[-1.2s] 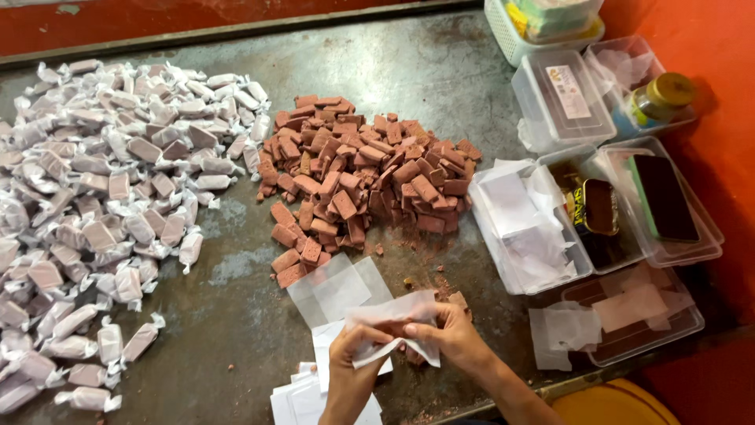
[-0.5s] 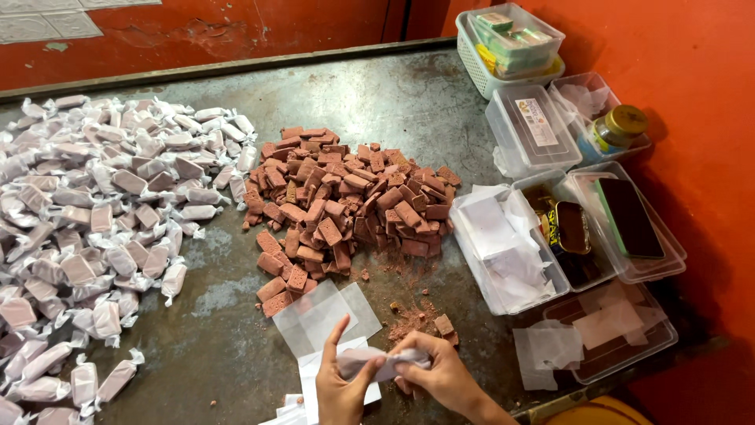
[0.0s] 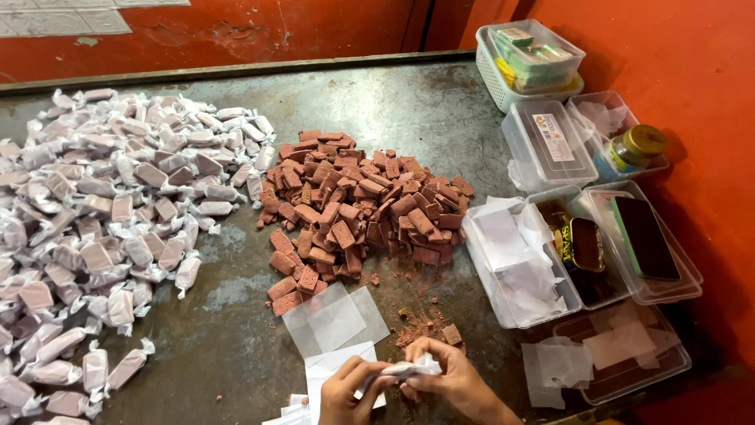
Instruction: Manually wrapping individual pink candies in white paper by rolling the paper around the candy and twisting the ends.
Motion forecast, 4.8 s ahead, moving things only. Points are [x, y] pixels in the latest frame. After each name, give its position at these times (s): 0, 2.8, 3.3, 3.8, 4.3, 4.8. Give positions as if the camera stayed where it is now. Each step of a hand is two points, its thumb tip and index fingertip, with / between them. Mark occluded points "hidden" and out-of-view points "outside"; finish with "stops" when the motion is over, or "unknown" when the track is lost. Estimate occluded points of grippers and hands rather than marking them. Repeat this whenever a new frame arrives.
white wrapping paper: [321, 320] [278, 341] [303, 343] [340, 331] [378, 349] [372, 341]
pink candy: hidden [327, 262] [328, 257] [342, 339] [369, 343] [368, 340]
left hand: [392, 380]/[392, 369] [268, 343]/[277, 334] [292, 348]/[294, 329] [345, 342]/[340, 325] [363, 352]/[360, 331] [360, 350]/[346, 326]
right hand: [413, 379]/[417, 366] [330, 273]/[329, 251] [325, 267]/[322, 259] [361, 345]/[356, 336] [377, 350]/[376, 336] [378, 341]/[376, 336]

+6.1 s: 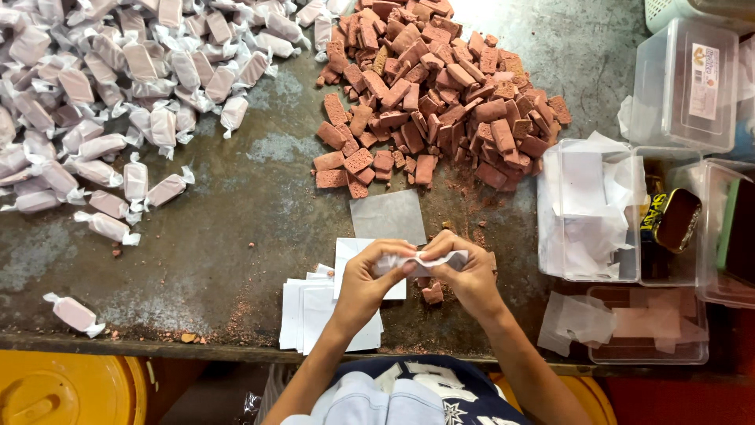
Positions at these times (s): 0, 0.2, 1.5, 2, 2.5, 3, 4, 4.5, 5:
white wrapping paper: [387, 217] [387, 217] [390, 214] [393, 225] [401, 241] [412, 237] [406, 238] [418, 254] [419, 260]
pink candy: [425, 169] [425, 169] [422, 173] [404, 229] [404, 240] [409, 240] [405, 238] hidden hidden
left hand: [416, 271]/[402, 246] [417, 278]/[417, 264] [369, 228]/[353, 227] [396, 241]/[376, 218] [404, 248]/[379, 214] [385, 237]/[376, 207] [405, 243]/[390, 245] [416, 272]/[413, 256] [397, 277]/[403, 258]
right hand: [419, 272]/[420, 261] [423, 267]/[433, 260] [418, 183]/[433, 163] [402, 237]/[415, 215] [419, 246]/[423, 233] [424, 243]/[424, 232] [418, 274]/[427, 216] [434, 261]/[434, 258] [436, 246]/[445, 248]

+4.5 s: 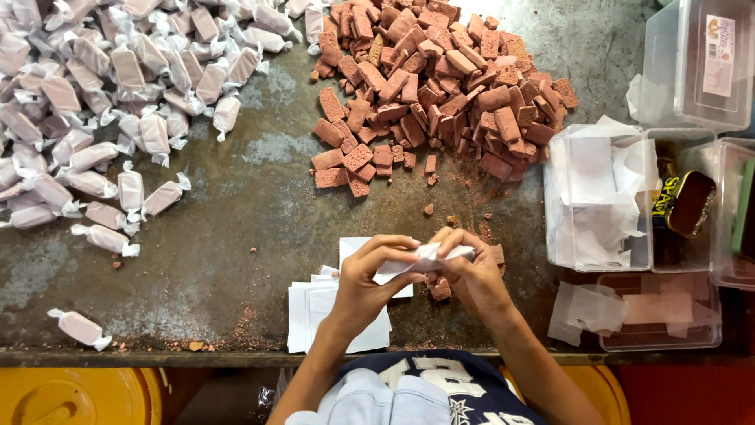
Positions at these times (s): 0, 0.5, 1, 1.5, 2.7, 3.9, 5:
white wrapping paper: [425, 257] [426, 262] [350, 227] hidden hidden hidden hidden
white wrapping paper: [368, 257] [368, 257] [368, 257] [363, 258] [388, 247] [428, 263] [436, 262]
left hand: [423, 276]/[419, 260] [404, 281]/[409, 261] [329, 263]/[333, 250] [350, 252]/[330, 247] [353, 232]/[346, 236] [414, 263]/[392, 233] [421, 254]/[409, 250]
right hand: [441, 262]/[440, 258] [442, 245]/[451, 247] [390, 200]/[394, 205] [406, 176]/[398, 166] [406, 269]/[405, 264] [425, 264]/[431, 254] [429, 265]/[436, 247]

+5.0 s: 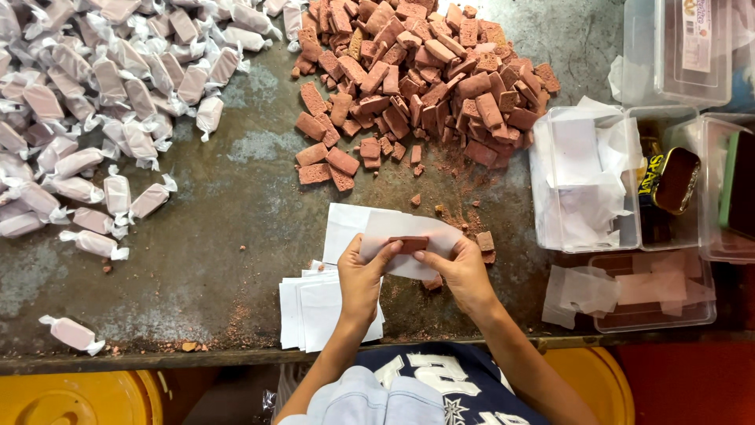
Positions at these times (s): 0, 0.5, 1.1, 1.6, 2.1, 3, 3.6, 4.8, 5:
white wrapping paper: [409, 242] [406, 238] [415, 240] [419, 247] [422, 257] [419, 247] [414, 251] hidden hidden
pink candy: hidden hidden hidden hidden hidden hidden hidden [384, 160] [406, 163]
left hand: [404, 241]/[393, 238] [400, 235]/[389, 233] [407, 241]/[400, 238] [411, 249]/[406, 245] [423, 265]/[418, 265] [414, 263]/[399, 230] [408, 265]/[410, 238] [345, 236]/[330, 234] [341, 234]/[320, 225]
right hand: [414, 253]/[420, 235] [421, 244]/[423, 236] [428, 240]/[430, 233] [429, 240]/[431, 234] [420, 259]/[422, 251] [431, 256]/[431, 227] [439, 238]/[438, 240] [385, 157]/[379, 153] [404, 155]/[396, 150]

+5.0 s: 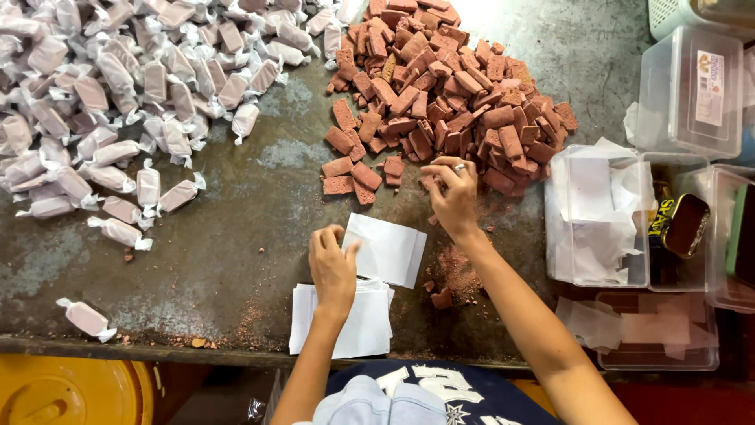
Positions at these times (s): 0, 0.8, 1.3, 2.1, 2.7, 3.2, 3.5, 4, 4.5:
pink candy: [429, 182] [426, 218] [442, 241] [472, 264] [477, 261] [471, 257] [447, 245] [442, 250] [474, 259]
left hand: [361, 244]/[342, 234] [431, 245]/[416, 212] [439, 262]/[447, 241] [456, 254]/[469, 271] [469, 265]/[482, 249] [467, 263]/[475, 244] [445, 249]/[449, 237] [437, 239]/[443, 238] [443, 260]/[443, 239]
right hand: [428, 174]/[421, 169] [425, 227]/[434, 204] [448, 249]/[452, 224] [482, 275]/[490, 248] [496, 253]/[483, 245] [480, 253]/[471, 240] [451, 241]/[444, 236] [444, 244]/[442, 236] [486, 256]/[481, 245]

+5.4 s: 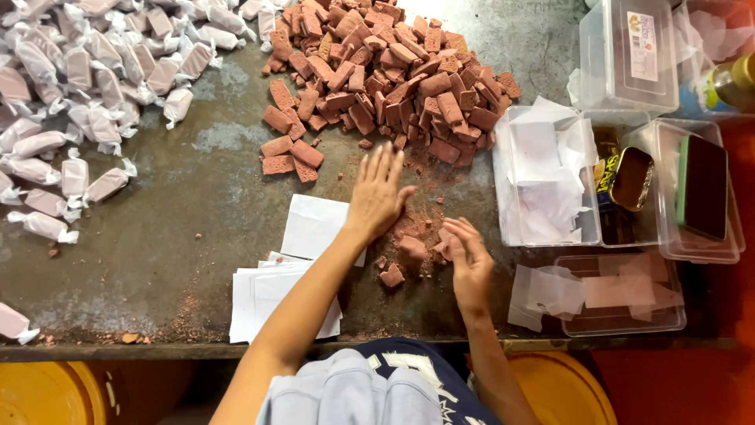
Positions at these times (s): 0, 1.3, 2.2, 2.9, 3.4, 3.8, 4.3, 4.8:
heap of broken candy pieces: [415, 250] [411, 243] [410, 242] [418, 240] [426, 246] [417, 230] [404, 244] [404, 244]
white wrapping paper: [316, 228] [316, 228] [316, 228] [316, 228] [316, 228] [316, 228] [344, 238] [334, 214]
pink candy: hidden hidden hidden hidden hidden [408, 254] [402, 278] [351, 290]
left hand: [419, 185]/[405, 154] [433, 153]/[410, 117] [441, 182]/[435, 147] [449, 198]/[454, 162] [454, 217]/[460, 185] [366, 199]/[362, 175] [316, 232]/[304, 230] [309, 218]/[303, 229]
right hand: [452, 237]/[447, 222] [398, 275]/[432, 233] [398, 275]/[430, 234] [458, 212]/[451, 197] [474, 205]/[477, 185] [430, 240]/[436, 218] [406, 282]/[418, 261] [361, 298]/[377, 298]

